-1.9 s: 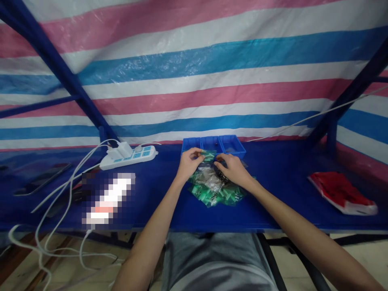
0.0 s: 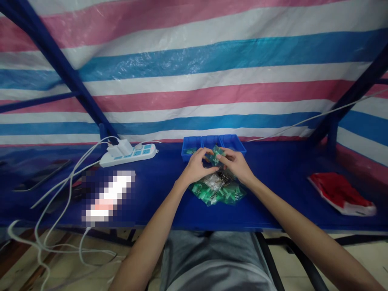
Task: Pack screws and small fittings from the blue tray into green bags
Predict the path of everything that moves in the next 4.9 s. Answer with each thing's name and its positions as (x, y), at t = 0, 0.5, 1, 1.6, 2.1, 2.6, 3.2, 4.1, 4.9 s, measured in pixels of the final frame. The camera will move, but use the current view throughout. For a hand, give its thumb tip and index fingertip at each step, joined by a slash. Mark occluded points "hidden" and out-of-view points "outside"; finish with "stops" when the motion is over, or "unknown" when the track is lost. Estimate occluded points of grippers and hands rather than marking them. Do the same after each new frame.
small green bag: (216, 155) (211, 151) (190, 151) stops
small clear bag of fittings: hidden hidden hidden hidden hidden hidden (216, 160) (213, 158) (211, 153)
left hand: (218, 168)/(214, 155) (208, 155)/(208, 150) (191, 149)/(187, 143) (208, 164)/(212, 164) (207, 163)/(211, 163) (210, 161)/(212, 162) (213, 165)/(217, 154) (212, 163)/(215, 154) (212, 159)/(211, 150)
right hand: (218, 156)/(219, 162) (217, 159)/(214, 149) (221, 161)/(217, 160) (220, 173)/(215, 167) (219, 168)/(216, 170) (219, 161)/(216, 163) (220, 156)/(220, 156) (219, 156)/(221, 161) (217, 158)/(215, 159)

